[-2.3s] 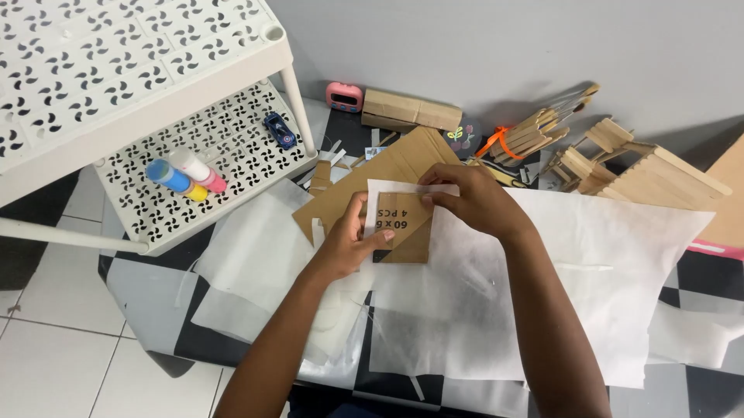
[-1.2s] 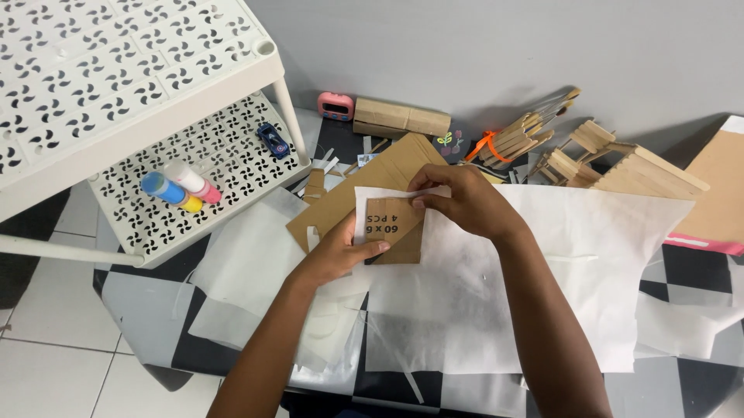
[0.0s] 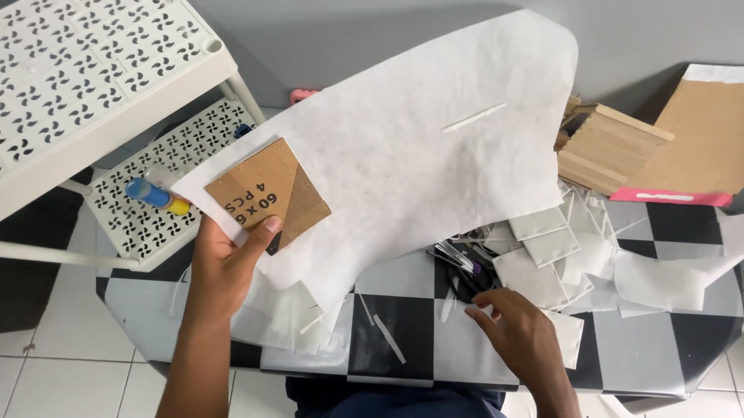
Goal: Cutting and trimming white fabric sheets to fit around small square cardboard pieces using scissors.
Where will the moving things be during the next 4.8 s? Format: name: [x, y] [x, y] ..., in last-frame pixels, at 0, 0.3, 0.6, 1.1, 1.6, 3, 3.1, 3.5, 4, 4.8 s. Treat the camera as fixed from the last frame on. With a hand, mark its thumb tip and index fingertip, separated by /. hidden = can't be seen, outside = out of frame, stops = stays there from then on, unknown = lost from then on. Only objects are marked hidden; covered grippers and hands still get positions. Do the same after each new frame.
small printed cardboard square: [267, 195] [280, 225] [289, 269] [298, 280] [341, 235] [259, 301] [262, 320] [240, 332] [327, 266] [362, 230]
large white fabric sheet: [401, 163] [394, 182] [403, 213] [398, 217] [410, 207] [328, 233] [336, 234] [327, 234] [407, 207] [431, 171]
black-handled scissors: [463, 276] [464, 278] [467, 286] [499, 318] [503, 339] [451, 194] [425, 189] [400, 208] [545, 100] [430, 351]
left hand: [274, 219]/[244, 167] [291, 246]/[251, 211] [298, 283]/[266, 256] [306, 290]/[282, 268] [345, 255]/[323, 219] [263, 329]/[240, 284] [263, 349]/[257, 316] [241, 360]/[229, 320] [337, 278]/[301, 253] [374, 240]/[339, 228]
right hand: [469, 312]/[476, 305] [467, 296]/[479, 282] [465, 305]/[479, 267] [523, 345]/[489, 281] [522, 396]/[492, 352] [424, 227]/[454, 188] [400, 226]/[430, 186] [409, 225]/[406, 203] [486, 123]/[563, 91] [431, 388]/[414, 370]

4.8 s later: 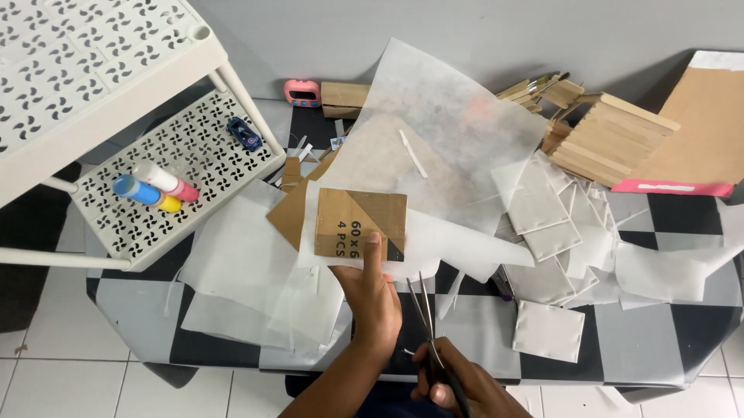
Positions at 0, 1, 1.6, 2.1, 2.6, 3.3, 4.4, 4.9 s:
small printed cardboard square: [360, 224] [366, 227] [366, 227] [366, 233] [371, 238] [359, 236] [361, 245] [325, 225]
large white fabric sheet: [430, 163] [432, 162] [429, 163] [427, 162] [428, 168] [425, 166] [423, 168] [424, 182]
black-handled scissors: [431, 346] [426, 311] [428, 309] [428, 304] [430, 300] [420, 283] [423, 269] [453, 350]
left hand: [373, 235]/[336, 222] [379, 241]/[333, 220] [380, 240]/[332, 218] [379, 246]/[336, 225] [382, 251]/[342, 227] [370, 248]/[335, 227] [372, 257]/[337, 234] [329, 246]/[304, 205]
right hand: [433, 384]/[414, 365] [416, 348]/[406, 331] [413, 349]/[409, 328] [417, 347]/[410, 323] [421, 342]/[409, 320] [402, 315]/[404, 302] [405, 295]/[408, 287] [452, 395]/[441, 392]

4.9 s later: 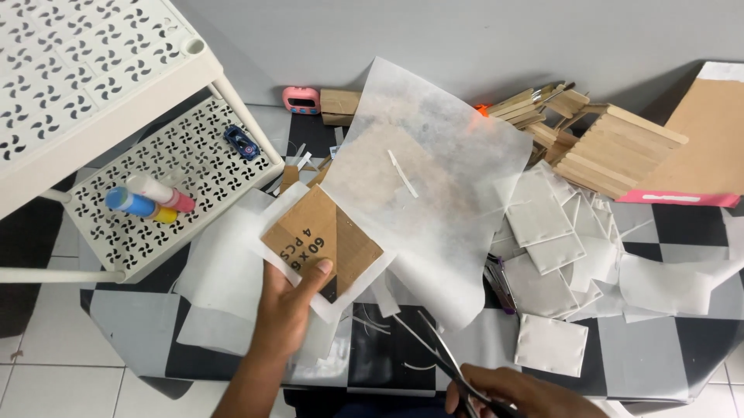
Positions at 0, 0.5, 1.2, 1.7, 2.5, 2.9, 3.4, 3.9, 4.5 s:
small printed cardboard square: [322, 243] [322, 266] [317, 267] [318, 268] [330, 272] [328, 273] [334, 276] [332, 282] [325, 288]
large white fabric sheet: [424, 197] [416, 202] [410, 200] [410, 199] [410, 204] [409, 203] [411, 204] [408, 206] [400, 208]
black-handled scissors: [456, 372] [434, 327] [431, 316] [431, 312] [438, 304] [434, 301] [433, 299] [429, 299] [421, 300]
left hand: [327, 266]/[300, 221] [321, 294]/[296, 231] [318, 292]/[293, 238] [319, 292]/[296, 241] [331, 294]/[308, 245] [329, 296]/[306, 246] [333, 299]/[312, 251] [331, 306]/[310, 259] [325, 314]/[307, 268]
right hand: outside/[443, 415] [472, 374]/[411, 345] [465, 368]/[415, 333] [466, 362]/[419, 328] [444, 348]/[431, 324] [455, 352]/[428, 322] [456, 350]/[429, 320] [460, 353]/[416, 317] [443, 357]/[414, 318]

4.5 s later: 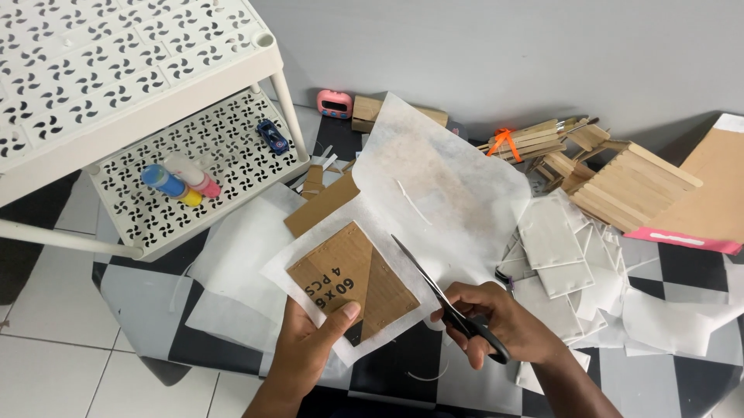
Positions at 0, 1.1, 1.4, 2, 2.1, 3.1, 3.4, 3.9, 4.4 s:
small printed cardboard square: [352, 282] [402, 229] [404, 225] [393, 235] [392, 235] [395, 245] [396, 247] [390, 251] [388, 249]
large white fabric sheet: [432, 215] [468, 203] stops
black-handled scissors: [448, 304] [482, 270] [486, 259] [477, 259] [477, 259] [476, 254] [473, 250] [464, 249] [460, 246]
small white fabric square: hidden [400, 223] [402, 219] [391, 229] [390, 229] [393, 241] [394, 243] [388, 247] [386, 246]
left hand: [353, 306]/[334, 262] [399, 247]/[397, 207] [401, 245]/[389, 195] [387, 257]/[377, 208] [387, 259]/[376, 211] [390, 268]/[379, 220] [389, 269]/[378, 218] [385, 272]/[377, 227] [383, 270]/[377, 224]
right hand: [470, 360]/[436, 322] [506, 316]/[477, 294] [510, 306]/[474, 282] [503, 306]/[473, 285] [503, 307]/[474, 287] [512, 303]/[471, 277] [475, 293]/[464, 273] [466, 293]/[457, 270] [493, 292]/[452, 265]

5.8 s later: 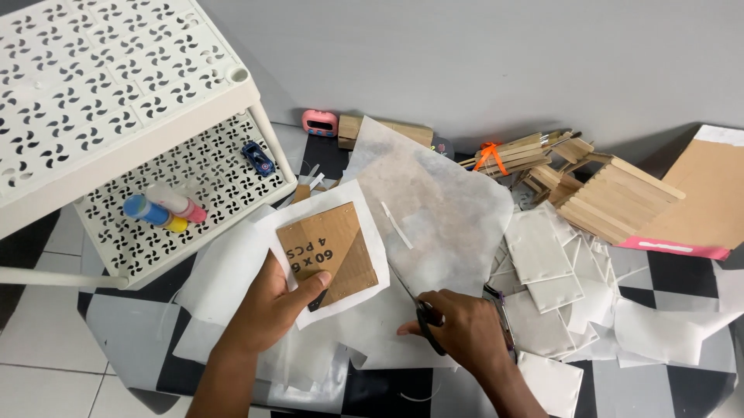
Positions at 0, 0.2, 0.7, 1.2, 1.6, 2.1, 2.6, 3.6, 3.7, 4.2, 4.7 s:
small printed cardboard square: [327, 255] [351, 239] [384, 253] [401, 251] [400, 254] [400, 259] [401, 258] [399, 277] [399, 276] [399, 277] [399, 288]
black-handled scissors: [418, 307] [422, 278] [417, 323] stops
small white fabric square: [324, 253] [350, 237] [383, 249] [402, 247] [401, 252] [402, 256] [403, 255] [399, 274] [399, 274] [399, 276] [399, 286]
left hand: [328, 273]/[321, 228] [347, 254]/[348, 219] [376, 271]/[384, 237] [392, 250]/[398, 239] [396, 251]/[393, 252] [399, 253]/[390, 258] [401, 256]/[390, 260] [400, 272]/[393, 274] [400, 272]/[392, 274] [399, 272]/[393, 275] [397, 268]/[384, 276]
right hand: [400, 329]/[427, 308] [396, 288]/[434, 287] [438, 264]/[420, 278] [418, 255]/[423, 256] [418, 257]/[426, 263] [414, 258]/[425, 262] [417, 259]/[420, 254] [428, 253]/[421, 244] [426, 254]/[420, 246] [425, 256]/[426, 247] [422, 263]/[423, 258]

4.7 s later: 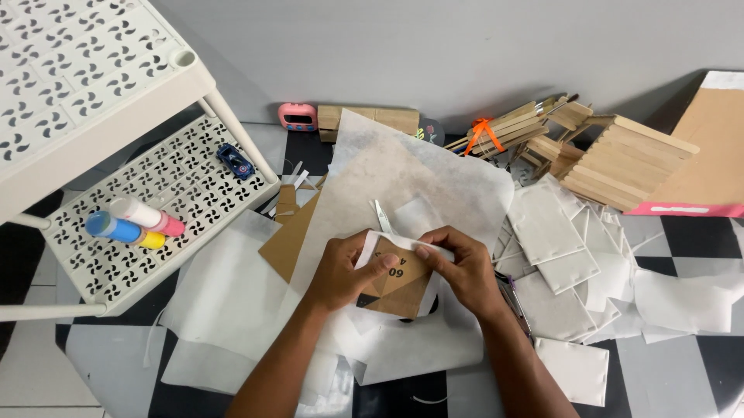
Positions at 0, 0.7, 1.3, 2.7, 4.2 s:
small white fabric square: [395, 276] [396, 280] [408, 246] [411, 207] [388, 216]
left hand: [390, 256]/[377, 267] [383, 247]/[385, 258] [401, 267]/[408, 259] [359, 232]/[332, 193] [396, 252]/[391, 255]
right hand: [417, 249]/[418, 244] [419, 251]/[416, 246] [442, 256]/[437, 251] [440, 245]/[433, 254] [483, 313]/[492, 287]

